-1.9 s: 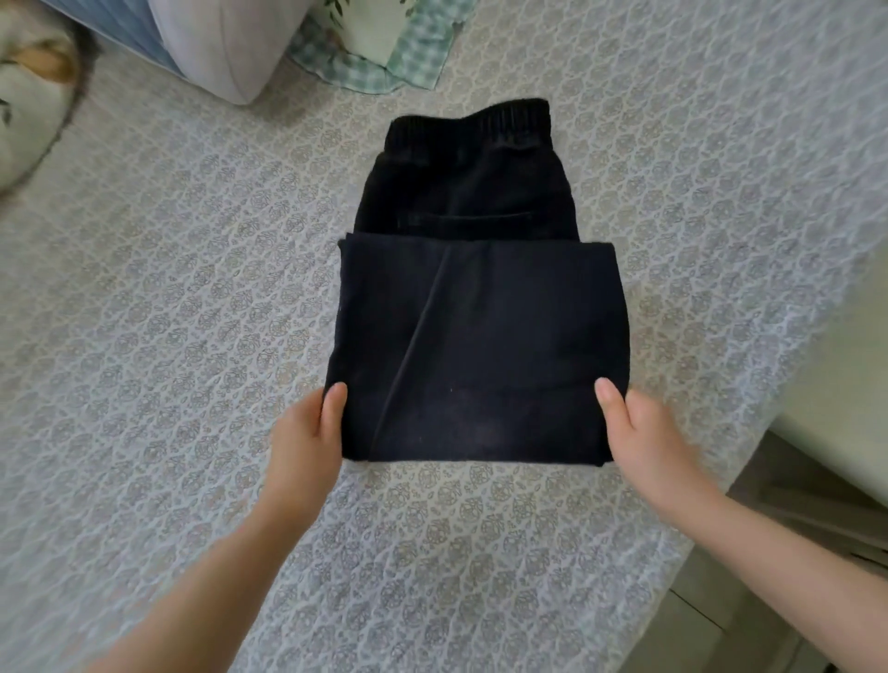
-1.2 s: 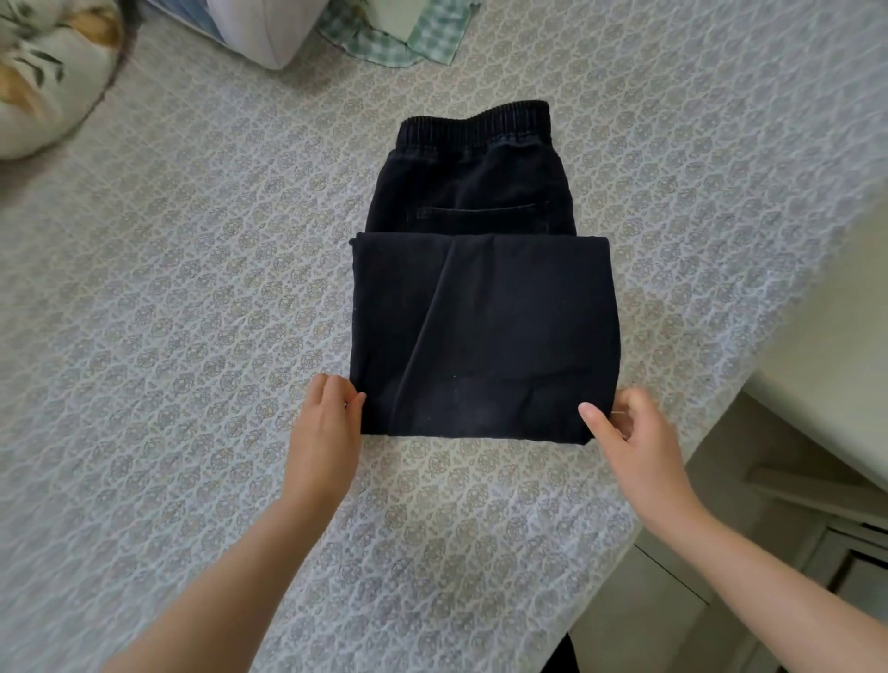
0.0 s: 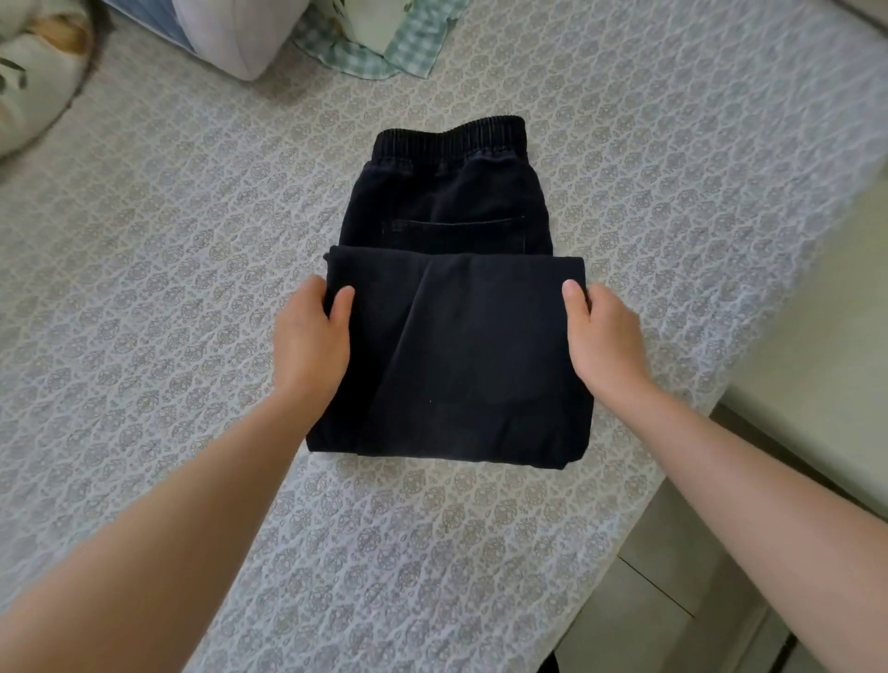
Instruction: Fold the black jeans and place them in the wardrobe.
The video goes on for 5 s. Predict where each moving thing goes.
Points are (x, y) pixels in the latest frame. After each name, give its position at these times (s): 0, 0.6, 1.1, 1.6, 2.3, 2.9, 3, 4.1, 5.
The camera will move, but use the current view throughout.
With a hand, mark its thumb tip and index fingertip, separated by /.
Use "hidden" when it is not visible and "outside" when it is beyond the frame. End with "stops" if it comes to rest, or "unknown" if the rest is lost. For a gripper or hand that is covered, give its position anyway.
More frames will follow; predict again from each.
black jeans: (451, 308) (447, 303) (449, 307) (443, 305) (461, 310) (459, 317) (459, 329) (452, 389) outside
left hand: (344, 284)/(337, 315) (314, 237)/(300, 292) (297, 318)/(387, 305) (336, 339)/(398, 299) (329, 303)/(357, 324) (345, 324)/(338, 357) (345, 367)/(334, 396) (381, 374)/(362, 379) outside/(220, 635)
right hand: (569, 280)/(576, 321) (585, 271)/(590, 314) (581, 309)/(509, 303) (544, 325)/(484, 309) (590, 284)/(550, 309) (552, 320)/(557, 292) (559, 353)/(565, 317) (521, 386)/(584, 335) outside

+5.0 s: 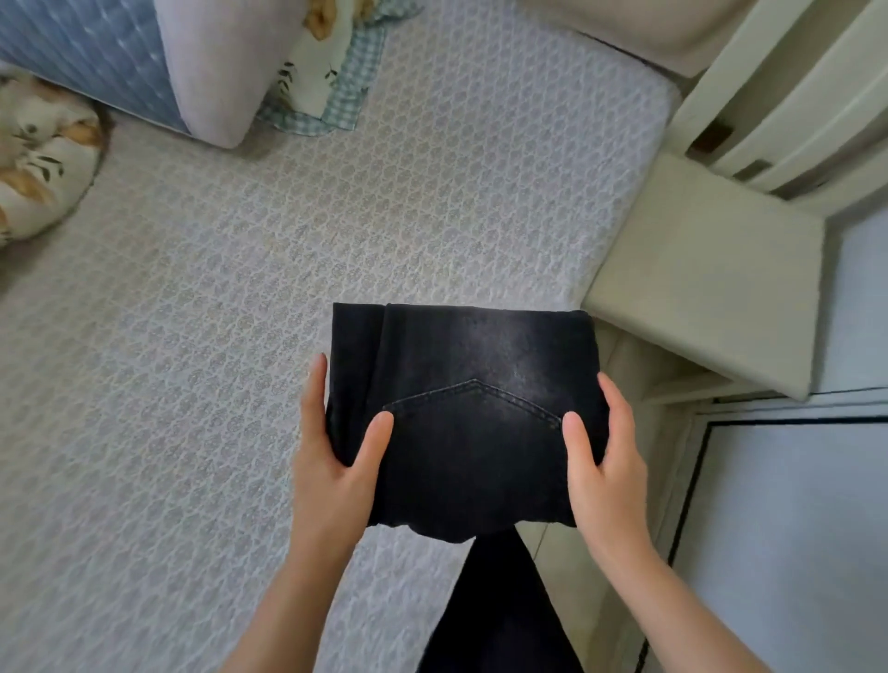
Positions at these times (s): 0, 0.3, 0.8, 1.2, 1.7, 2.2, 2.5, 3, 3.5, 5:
black jeans: (465, 416) (556, 575) outside hidden hidden hidden hidden hidden hidden hidden
left hand: (387, 412)/(320, 353) (439, 549)/(428, 483) outside outside unknown
right hand: (570, 415)/(598, 372) (715, 606)/(762, 537) outside unknown

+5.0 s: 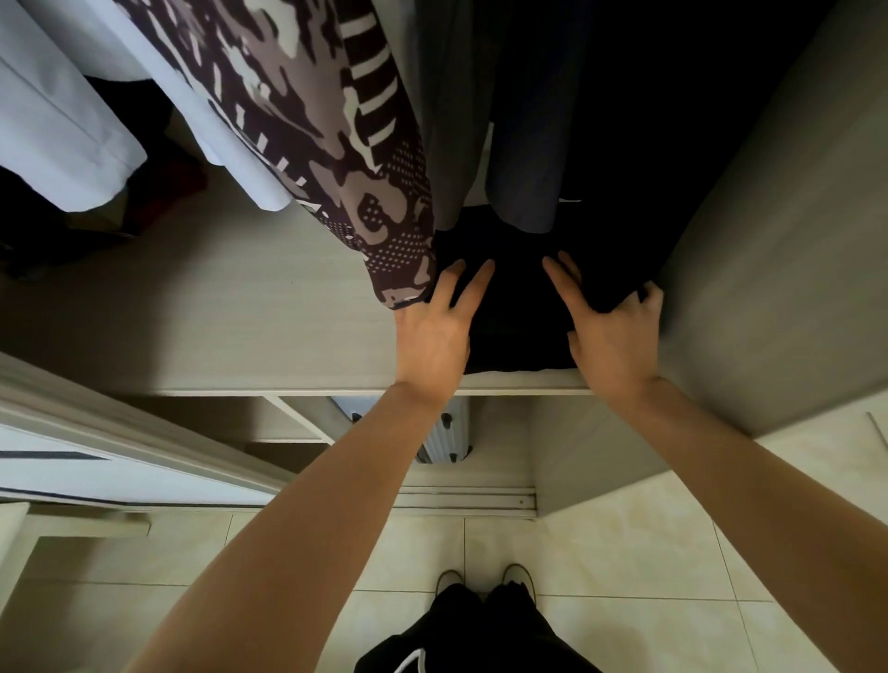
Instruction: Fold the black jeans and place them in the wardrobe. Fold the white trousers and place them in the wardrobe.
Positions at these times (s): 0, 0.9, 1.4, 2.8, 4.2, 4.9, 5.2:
left hand: (435, 331)/(473, 266) (425, 419)/(419, 355) (428, 653)/(387, 613) outside outside outside outside
right hand: (585, 326)/(555, 261) (492, 418)/(480, 346) (466, 569)/(423, 522) outside outside outside outside

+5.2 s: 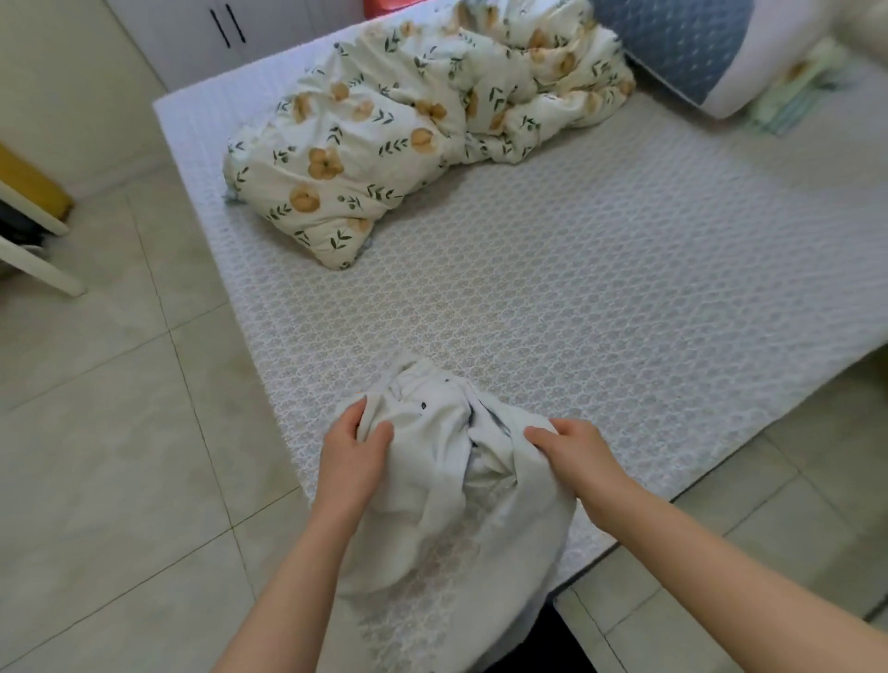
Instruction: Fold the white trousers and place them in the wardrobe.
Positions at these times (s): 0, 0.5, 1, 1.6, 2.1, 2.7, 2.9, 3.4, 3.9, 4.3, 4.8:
white trousers: (451, 486) (701, 466) hidden outside hidden hidden hidden hidden hidden hidden hidden
left hand: (389, 428)/(398, 402) (673, 293)/(730, 288) unknown
right hand: (528, 436)/(532, 456) (799, 389)/(833, 409) outside outside unknown

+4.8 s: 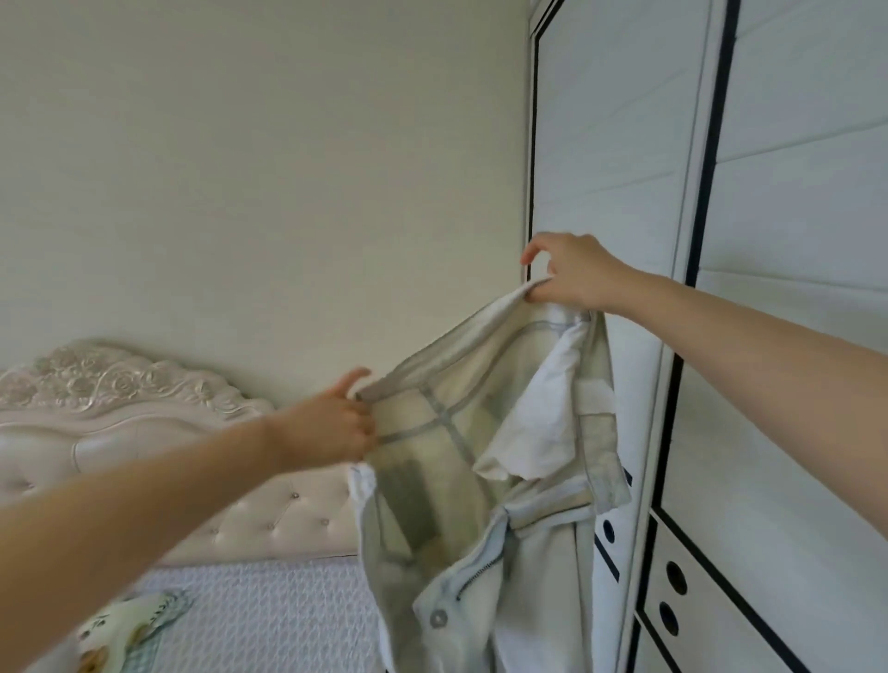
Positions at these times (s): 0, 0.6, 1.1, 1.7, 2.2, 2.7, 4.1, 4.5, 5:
white trousers: (493, 500) (386, 539) (365, 582) (421, 510) (415, 500) (366, 447) outside outside outside
left hand: (337, 451)/(339, 448) (227, 331)/(256, 354) (110, 425)/(137, 410) (173, 281)/(125, 322) (169, 272)/(86, 316) outside (86, 649)/(98, 635) outside (150, 663)/(141, 670)
right hand: (525, 294)/(523, 267) (521, 425)/(505, 423) (510, 414)/(529, 385) (558, 230)/(599, 252) (548, 239)/(610, 257) (527, 74)/(577, 118) (246, 534)/(248, 547) (230, 646)/(241, 610) (201, 645)/(189, 642)

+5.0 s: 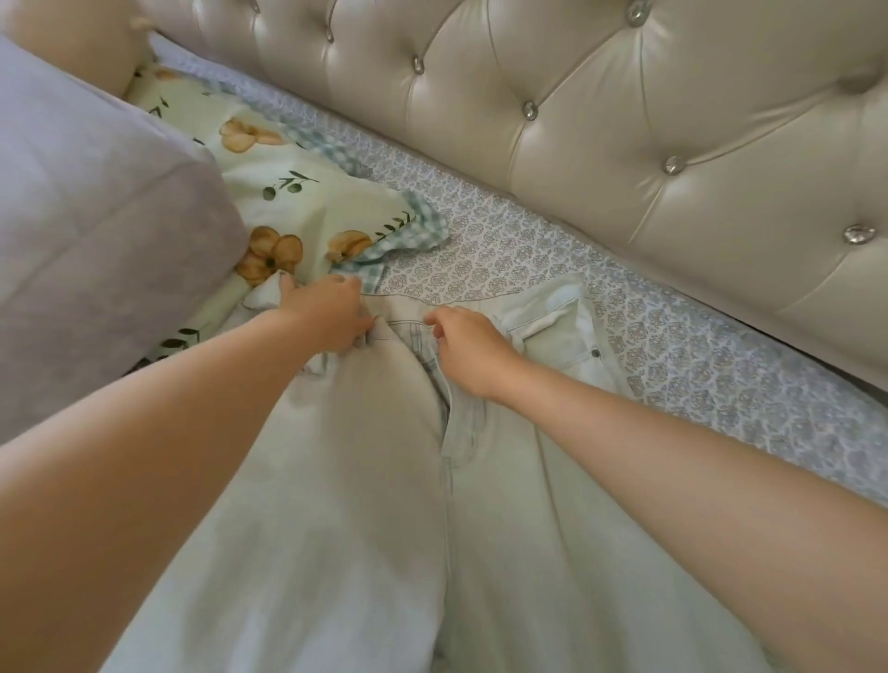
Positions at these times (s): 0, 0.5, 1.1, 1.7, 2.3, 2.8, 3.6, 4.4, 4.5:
white trousers: (444, 520) (420, 524) (421, 526) (432, 559) (422, 616) outside outside outside outside
left hand: (362, 310)/(349, 310) (281, 318)/(279, 323) (272, 300)/(273, 303) (309, 367)/(298, 325) (415, 641)/(414, 561) outside outside outside outside
right hand: (446, 339)/(427, 316) (414, 351)/(365, 297) (411, 318)/(417, 296) (544, 426)/(545, 407) (739, 664)/(769, 665) outside outside (570, 578)/(581, 588) (585, 579)/(582, 585)

